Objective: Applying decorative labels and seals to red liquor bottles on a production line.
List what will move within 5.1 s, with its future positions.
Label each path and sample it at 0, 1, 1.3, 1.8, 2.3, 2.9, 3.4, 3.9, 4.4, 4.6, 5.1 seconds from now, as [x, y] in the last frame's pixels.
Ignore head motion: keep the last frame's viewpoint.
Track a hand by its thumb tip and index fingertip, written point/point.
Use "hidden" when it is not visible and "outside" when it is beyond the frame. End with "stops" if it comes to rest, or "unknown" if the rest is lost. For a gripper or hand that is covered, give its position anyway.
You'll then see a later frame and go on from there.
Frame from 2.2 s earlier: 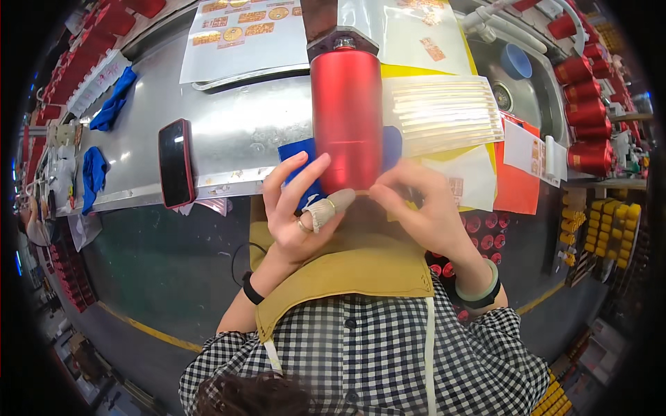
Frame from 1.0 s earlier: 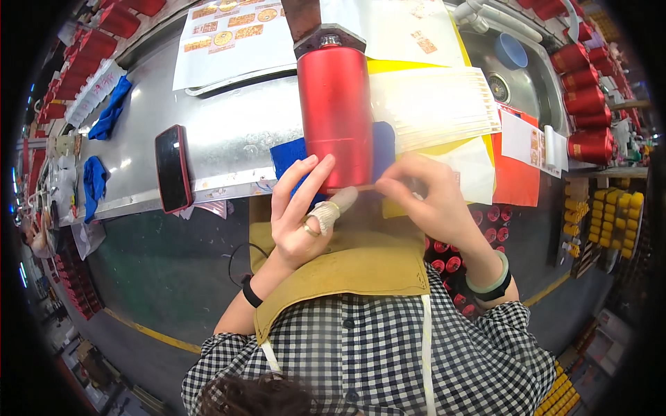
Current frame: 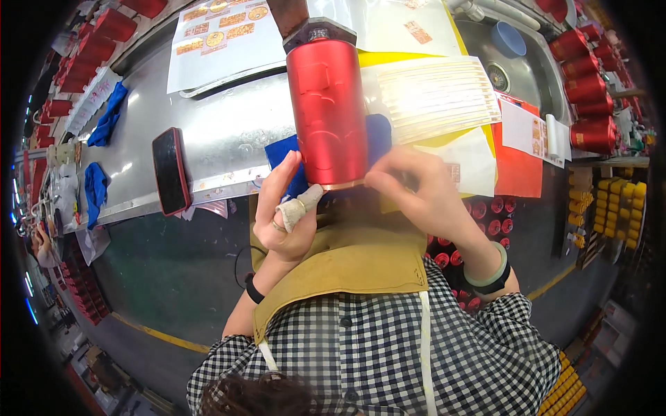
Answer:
left hand: [317, 185]/[291, 158] [334, 181]/[328, 172] [332, 182]/[318, 176] [328, 183]/[316, 167] [331, 185]/[328, 177] [330, 187]/[324, 179] [334, 184]/[330, 179] [324, 184]/[314, 171] [324, 185]/[317, 175] stops
right hand: [371, 178]/[374, 178] [375, 177]/[380, 177] [375, 177]/[379, 177] [371, 179]/[375, 178] [372, 178]/[377, 177] [366, 180]/[374, 176] [363, 180]/[375, 178] [368, 173]/[378, 171] [355, 178]/[369, 174] stops

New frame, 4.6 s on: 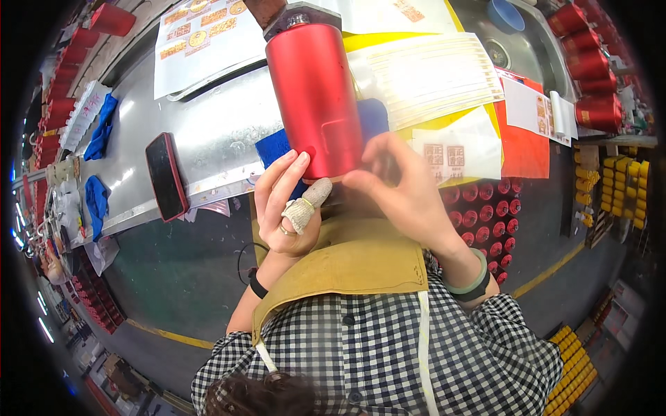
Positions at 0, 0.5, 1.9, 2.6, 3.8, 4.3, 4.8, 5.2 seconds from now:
black scraper card: hidden hidden hidden hidden hidden [408, 162] [422, 153] [434, 149]
left hand: [322, 178]/[312, 169] [322, 178]/[313, 168] [321, 179]/[313, 165] [322, 180]/[320, 168] [324, 181]/[327, 177] [339, 178]/[340, 179] [339, 174]/[339, 179] [343, 181]/[331, 188]
right hand: [348, 172]/[366, 164] [351, 169]/[365, 164] [367, 174]/[370, 158] [367, 174]/[372, 162] [371, 169]/[371, 161] [391, 165]/[388, 156] [406, 148]/[404, 140] [416, 140]/[415, 133]

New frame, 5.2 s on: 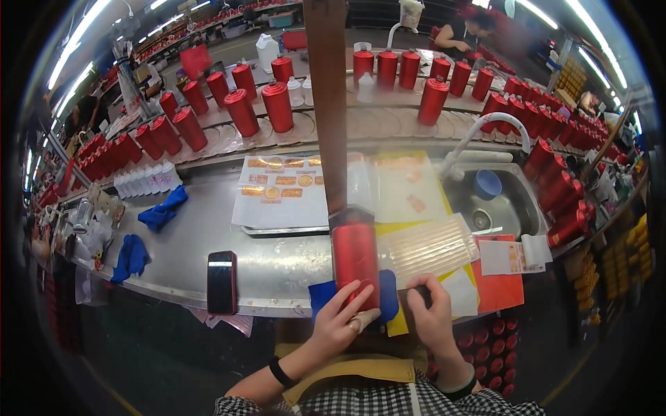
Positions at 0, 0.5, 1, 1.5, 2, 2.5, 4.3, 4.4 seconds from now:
black scraper card: [423, 295] [413, 298] [425, 300] [416, 304] [411, 307] [417, 305] [425, 300] [427, 299]
left hand: [362, 318]/[354, 321] [368, 315]/[371, 312] [356, 313]/[362, 312] [354, 320]/[351, 312] [340, 318]/[331, 298] [352, 309]/[352, 306] [361, 310]/[330, 266] [362, 309]/[327, 264]
right hand: [412, 291]/[411, 287] [406, 293]/[405, 290] [423, 290]/[422, 286] [418, 291]/[417, 289] [414, 294]/[413, 291] [419, 292]/[418, 289] [399, 302]/[417, 297] [402, 301]/[419, 297]

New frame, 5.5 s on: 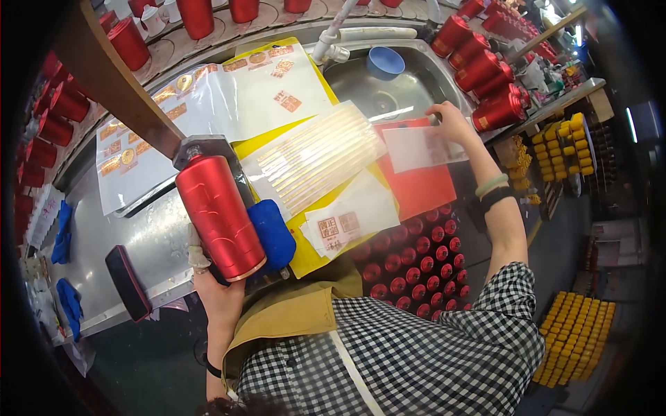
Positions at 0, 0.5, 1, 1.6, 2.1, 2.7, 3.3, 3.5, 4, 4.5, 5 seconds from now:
black scraper card: [435, 120] hidden hidden [299, 158] [241, 173] [242, 165] [263, 174] [264, 194] stops
gold character decal: hidden hidden hidden [273, 180] [227, 196] [227, 201] [228, 205] [231, 205] [230, 202] [230, 201] [223, 205]
left hand: [253, 261]/[195, 225] [254, 259]/[191, 223] [253, 261]/[198, 224] [261, 262]/[204, 217] [229, 218]/[201, 186] [228, 218]/[200, 187] [207, 214]/[195, 187] [208, 215]/[197, 188] [215, 218]/[196, 187] [222, 222]/[198, 187] [209, 217]/[198, 189]
right hand: [428, 130]/[428, 113] [416, 127]/[415, 119] [368, 107]/[372, 102] [269, 167]/[276, 161] [212, 183]/[223, 179] [212, 175]/[220, 173] [231, 165]/[237, 160] [231, 206]/[245, 191] [230, 210]/[245, 191] [231, 213]/[248, 191] [239, 197]/[245, 192]

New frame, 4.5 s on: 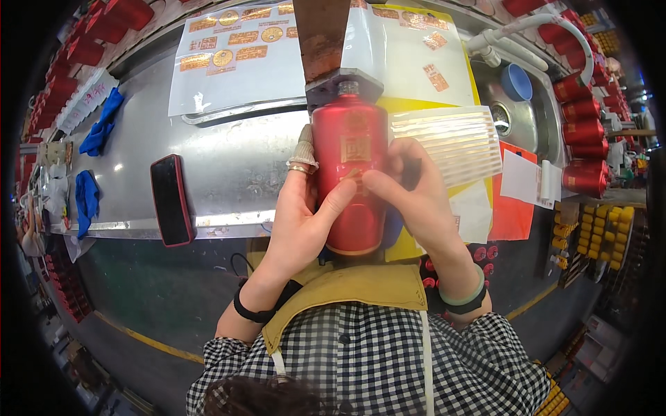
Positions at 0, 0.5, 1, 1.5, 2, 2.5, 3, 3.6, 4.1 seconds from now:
black scraper card: [410, 172] [408, 172] [399, 181] [385, 109] [348, 127] [370, 134] [450, 104] [372, 159] hidden
left hand: [352, 183]/[325, 128] [337, 171]/[323, 130] [339, 171]/[319, 127] [359, 182]/[325, 128] [314, 169]/[304, 127] [297, 190]/[316, 121] [363, 207]/[361, 121] [351, 288]/[358, 215] [209, 231]/[244, 134]
right hand: [362, 176]/[382, 157] [379, 162]/[379, 157] [391, 161]/[389, 146] [405, 123]/[384, 84] [368, 172]/[346, 162] [398, 136]/[390, 124] [452, 104]/[468, 83] [398, 178]/[390, 168] [351, 199]/[342, 189]

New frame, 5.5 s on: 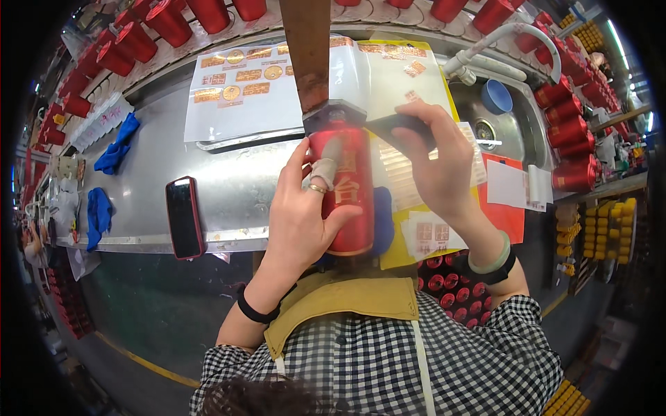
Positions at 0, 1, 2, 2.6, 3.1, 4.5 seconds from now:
black scraper card: [398, 129] [348, 138] [344, 263] [355, 265] [425, 194] [382, 144]
left hand: [358, 207]/[325, 162] [289, 146]/[310, 137] [276, 198]/[310, 158] [357, 227]/[327, 160] [358, 248]/[359, 197] [333, 196]/[316, 152]
right hand: [397, 130]/[404, 111] [378, 151]/[365, 129] [369, 234]/[356, 240] [376, 264]/[371, 259] [428, 194]/[443, 177] [395, 152]/[390, 133]

